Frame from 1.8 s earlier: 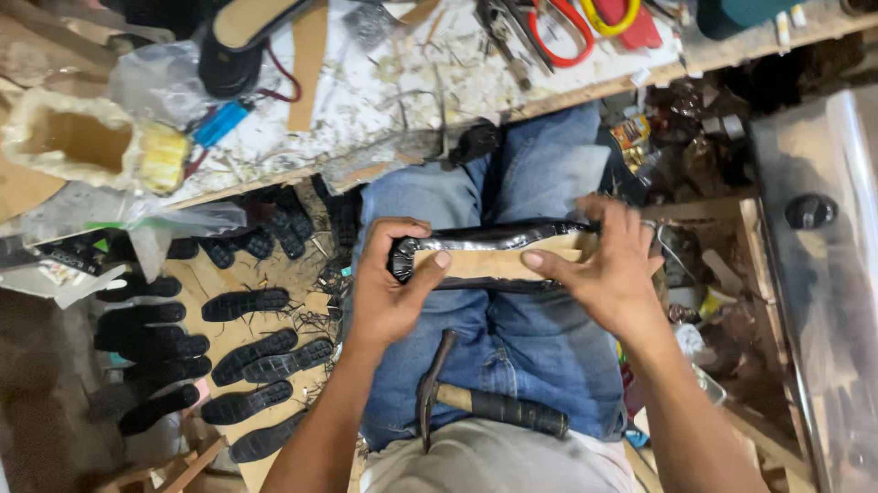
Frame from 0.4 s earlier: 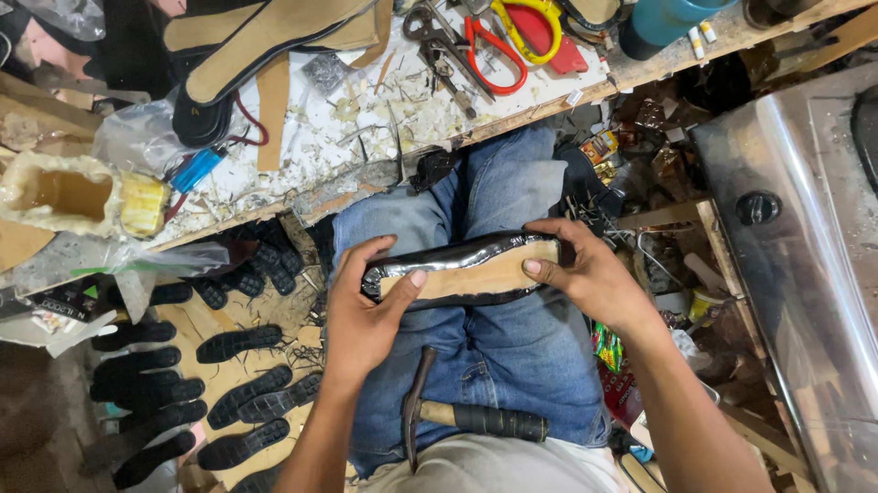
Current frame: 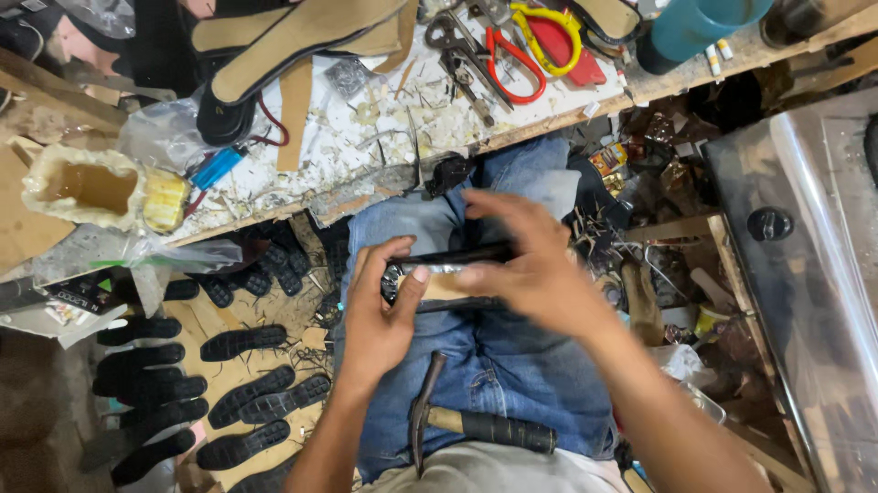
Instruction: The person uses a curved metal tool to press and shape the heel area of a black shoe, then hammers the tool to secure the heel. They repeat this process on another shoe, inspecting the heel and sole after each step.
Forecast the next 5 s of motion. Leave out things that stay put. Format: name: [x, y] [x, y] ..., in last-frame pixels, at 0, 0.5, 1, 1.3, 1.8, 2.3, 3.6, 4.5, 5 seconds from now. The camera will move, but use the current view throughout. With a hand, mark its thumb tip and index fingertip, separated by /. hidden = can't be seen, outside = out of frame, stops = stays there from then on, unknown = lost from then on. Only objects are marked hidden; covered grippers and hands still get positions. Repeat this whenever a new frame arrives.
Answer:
black shoe on wooden last: [450, 278] [480, 266] [378, 213] [392, 198] [410, 211] hidden hidden hidden hidden
left hand: [420, 269]/[409, 242] [497, 314]/[492, 222] [293, 210]/[413, 185] [291, 217]/[379, 158] [225, 199]/[316, 146] [444, 249]/[463, 225] outside outside outside
right hand: [456, 282]/[462, 201] [582, 245]/[592, 215] [516, 287]/[470, 213] [478, 313]/[482, 222] [554, 236]/[528, 158] unknown

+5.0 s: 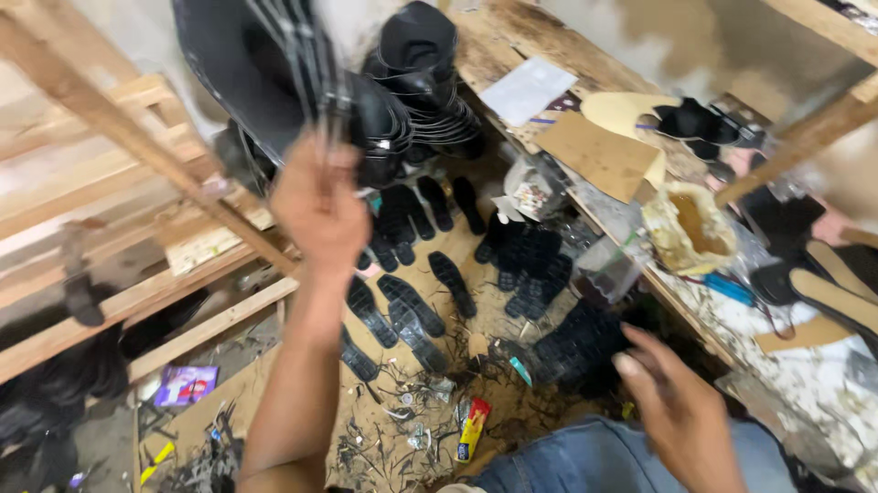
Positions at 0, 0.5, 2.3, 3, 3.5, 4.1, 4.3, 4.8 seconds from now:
small stack of black shoe uppers: [268, 75] [425, 163] hidden outside outside outside outside outside
left hand: [342, 147]/[337, 133] [431, 255]/[420, 212] [289, 149]/[255, 165] outside outside outside outside outside
right hand: [626, 370]/[632, 334] [478, 185]/[476, 158] unknown

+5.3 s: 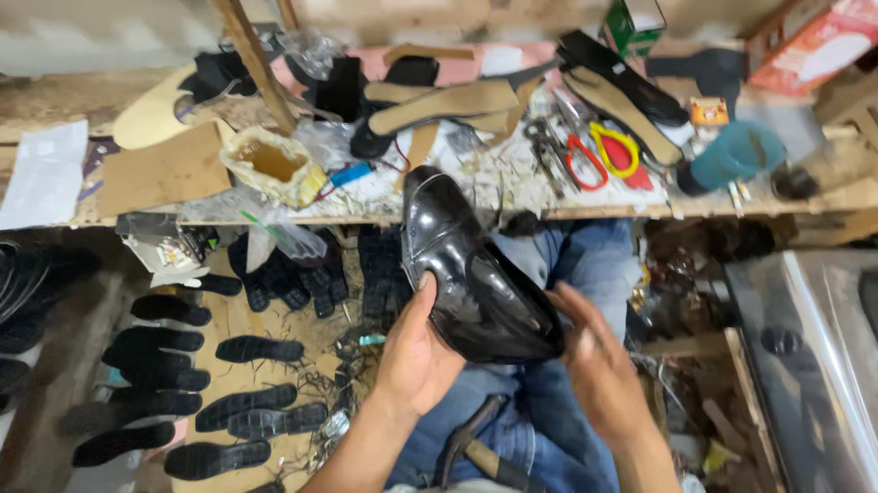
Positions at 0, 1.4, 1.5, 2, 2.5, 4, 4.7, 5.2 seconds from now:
small stack of black shoe uppers: [473, 274] [422, 243] [433, 227] [423, 236] [386, 208] [471, 301] [396, 319] [412, 289]
single glossy black shoe upper: hidden [655, 205] [645, 202] [599, 120] [494, 233] hidden hidden hidden
left hand: [426, 282]/[468, 268] [369, 271]/[417, 262] [338, 253]/[388, 235] [364, 252]/[416, 240] [451, 268]/[448, 233] [449, 325]/[513, 307] [339, 323]/[395, 319] [394, 303]/[411, 288]
right hand: [563, 331]/[562, 281] [737, 292]/[719, 296] [722, 278]/[707, 278] [639, 173]/[653, 166] [565, 266]/[595, 241] [534, 349]/[533, 338] [806, 306]/[783, 291] unknown

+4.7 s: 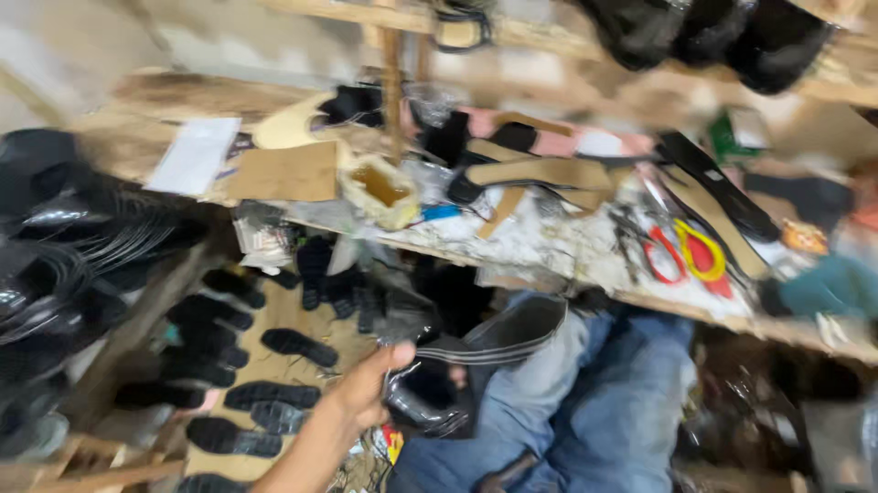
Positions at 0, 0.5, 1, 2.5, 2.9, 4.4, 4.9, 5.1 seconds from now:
small stack of black shoe uppers: [460, 359] [485, 333] [398, 293] [294, 137] stops
large stack of black shoe uppers: [41, 294] [41, 294] [41, 294] [41, 294] [41, 294] outside outside [97, 262]
single glossy black shoe upper: hidden hidden hidden hidden hidden hidden outside [241, 383]
left hand: [413, 348]/[459, 359] [467, 344]/[483, 334] [425, 347]/[437, 335] unknown

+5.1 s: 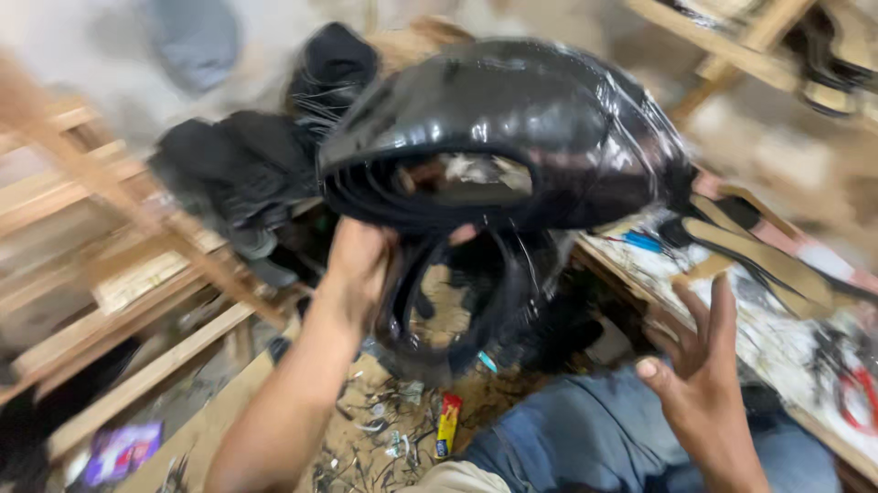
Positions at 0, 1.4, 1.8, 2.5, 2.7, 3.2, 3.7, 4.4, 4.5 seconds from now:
large stack of black shoe uppers: [494, 151] hidden [690, 415] [697, 398] [678, 386] [477, 242] [468, 269] [612, 304] [615, 320]
single glossy black shoe upper: hidden hidden hidden hidden hidden [846, 448] [569, 117] hidden hidden
single glossy black shoe upper: [460, 301] [583, 374] [589, 360] [600, 334] [584, 327] [490, 303] [401, 280] hidden hidden
left hand: [391, 179]/[417, 165] [552, 328]/[590, 337] [639, 383]/[691, 396] outside/[706, 457] [668, 447]/[679, 413] [405, 257]/[460, 231] [451, 295]/[493, 250] [513, 291]/[579, 308] [527, 300]/[590, 315]

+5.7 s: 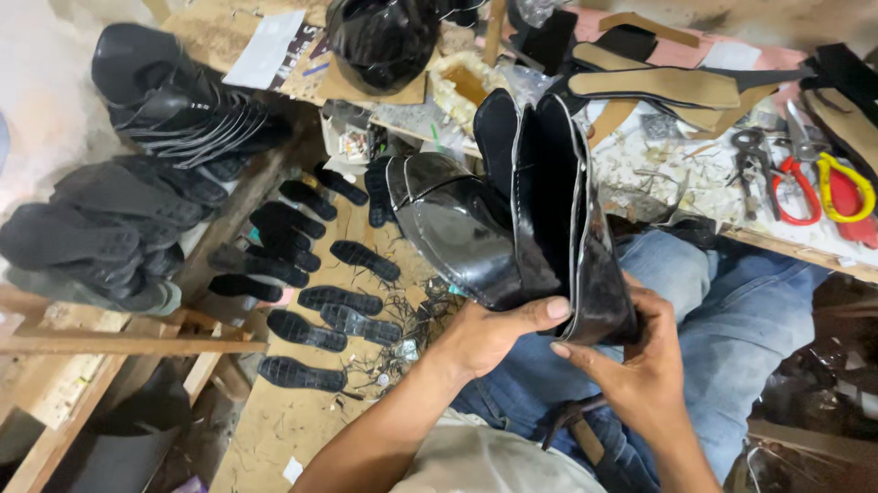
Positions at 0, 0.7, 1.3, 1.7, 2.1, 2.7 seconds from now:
large stack of black shoe uppers: [549, 226] [724, 213] [638, 203] [570, 216] [657, 120] [794, 61]
single glossy black shoe upper: [446, 226] [453, 191] [447, 250] [415, 214] [454, 263] [623, 233]
left hand: [558, 308]/[571, 278] [475, 274]/[507, 261] [370, 306]/[367, 328] [419, 301]/[441, 289] [449, 264]/[460, 234] [533, 200]/[560, 222]
right hand: [562, 349]/[613, 293] [627, 322]/[700, 294] [589, 336]/[641, 294] [566, 323]/[615, 260] [643, 225]/[685, 159] [778, 206]/[753, 183]

